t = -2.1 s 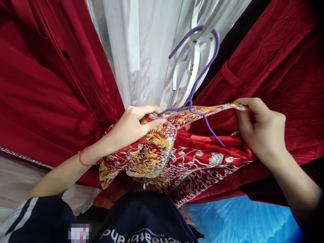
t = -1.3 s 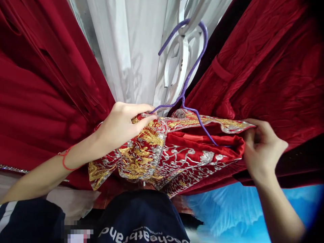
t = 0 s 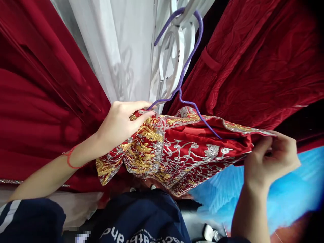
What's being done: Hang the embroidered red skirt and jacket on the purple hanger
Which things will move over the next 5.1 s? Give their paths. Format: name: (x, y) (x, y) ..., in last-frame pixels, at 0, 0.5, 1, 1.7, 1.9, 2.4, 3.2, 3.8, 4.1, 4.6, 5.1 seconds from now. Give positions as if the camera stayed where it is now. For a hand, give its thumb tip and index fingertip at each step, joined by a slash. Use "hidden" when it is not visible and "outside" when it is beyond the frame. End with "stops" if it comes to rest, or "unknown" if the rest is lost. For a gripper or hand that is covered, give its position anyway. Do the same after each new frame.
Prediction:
red and gold embroidered jacket: (144, 147) (127, 136) (132, 159) (120, 148) (117, 146) (122, 147) (128, 166) (117, 155) (117, 155) (160, 162) (161, 158)
left hand: (152, 113)/(155, 108) (195, 137)/(214, 110) (211, 128)/(200, 123) (206, 128)/(198, 127) (207, 128)/(197, 125) (212, 128)/(198, 125) (217, 126)/(200, 121) (214, 126)/(201, 122) (212, 118)/(203, 111) (199, 124)/(206, 107) (193, 111)/(193, 104)
right hand: (266, 137)/(262, 130) (239, 140)/(233, 131) (248, 149)/(244, 137) (211, 158)/(209, 157) (211, 162)/(208, 158) (234, 173)/(228, 168) (304, 231)/(288, 226) (221, 137)/(233, 135) (249, 128)/(241, 136) (188, 153)/(187, 151) (182, 150)/(180, 149)

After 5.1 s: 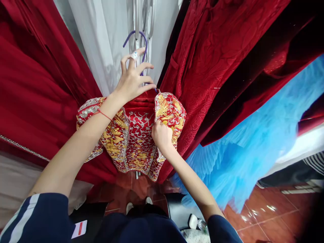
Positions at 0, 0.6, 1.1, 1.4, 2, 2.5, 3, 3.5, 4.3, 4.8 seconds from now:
red and gold embroidered jacket: (139, 128) (133, 126) (141, 124) (142, 128) (146, 125) (146, 126) (147, 127) (144, 129) stops
left hand: (154, 89)/(156, 87) (162, 87)/(160, 85) (155, 89)/(158, 87) (153, 108)/(147, 98) (146, 86)/(143, 87) (143, 89)/(142, 91) (143, 89)/(143, 93) (142, 89)/(139, 92) (145, 100)/(140, 101) (111, 101)/(111, 97)
right hand: (156, 125)/(157, 127) (168, 115)/(167, 129) (140, 123)/(143, 125) (186, 114)/(188, 117) (191, 121)/(183, 120) (190, 124)/(185, 126) (200, 130)/(201, 136) (196, 129)/(197, 136) (197, 121)/(191, 124) (174, 102)/(171, 104)

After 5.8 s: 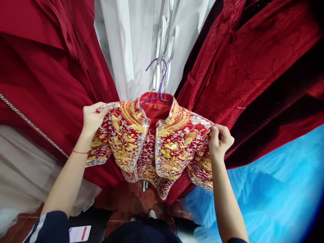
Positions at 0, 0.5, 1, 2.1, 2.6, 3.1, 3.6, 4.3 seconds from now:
left hand: (113, 107)/(111, 110) (123, 120)/(119, 116) (119, 117)/(117, 113) (135, 154)/(136, 160) (130, 165)/(131, 164) (139, 187)/(139, 182) (140, 189)/(140, 184) (147, 196)/(144, 185)
right hand: (211, 126)/(208, 127) (198, 130)/(199, 122) (196, 121)/(192, 122) (162, 165)/(164, 172) (161, 172)/(161, 172) (159, 178)/(157, 179) (149, 192)/(153, 194) (149, 195)/(153, 189)

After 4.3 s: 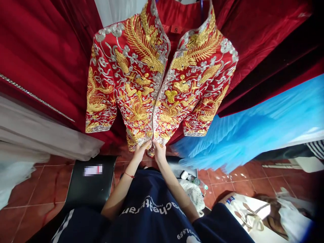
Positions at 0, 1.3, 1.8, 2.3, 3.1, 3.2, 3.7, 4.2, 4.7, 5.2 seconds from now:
red and gold embroidered jacket: (159, 88) (158, 93) (161, 95) (169, 77) (165, 72) (167, 72) (167, 70) (165, 70) (163, 81) (162, 78)
left hand: (151, 141)/(147, 134) (155, 148)/(152, 146) (156, 145)/(154, 144) unknown
right hand: (153, 140)/(156, 136) (157, 145)/(159, 151) (165, 127)/(162, 133) (163, 87)/(157, 94) (162, 77)/(154, 80) (164, 75)/(155, 78) (168, 61)/(159, 69) (183, 65)/(179, 76) (222, 53)/(219, 57) (178, 77)/(182, 72)

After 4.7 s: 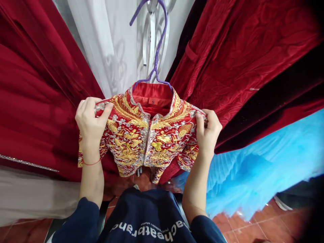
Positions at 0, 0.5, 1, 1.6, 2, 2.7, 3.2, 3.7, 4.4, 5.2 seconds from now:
red and gold embroidered jacket: (149, 135) (147, 134) (146, 131) (147, 134) (149, 135) (148, 136) (151, 133) (155, 133) (169, 140) (193, 167)
left hand: (112, 103)/(102, 105) (125, 121)/(113, 107) (142, 118)/(147, 105) (145, 116)/(142, 115) (150, 123)/(146, 107) (129, 133)/(122, 118) (124, 133)/(106, 121) (113, 120)/(95, 108) unknown
right hand: (199, 112)/(197, 112) (163, 133)/(165, 130) (155, 123)/(150, 117) (149, 135)/(146, 132) (149, 152)/(145, 148) (143, 165)/(140, 162) (144, 172)/(145, 173) (182, 118)/(208, 108) (196, 111)/(198, 125) (228, 150)/(228, 163)

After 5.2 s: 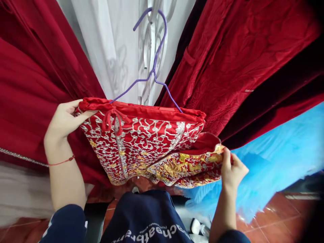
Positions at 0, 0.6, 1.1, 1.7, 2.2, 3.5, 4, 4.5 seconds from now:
red and gold embroidered jacket: (191, 165) (168, 209) outside outside outside outside outside outside
left hand: (98, 111)/(96, 103) (193, 227)/(171, 188) outside outside outside outside outside outside
right hand: (225, 148)/(225, 162) (177, 204)/(174, 206) outside outside (138, 212)/(138, 189) outside outside outside/(109, 235)

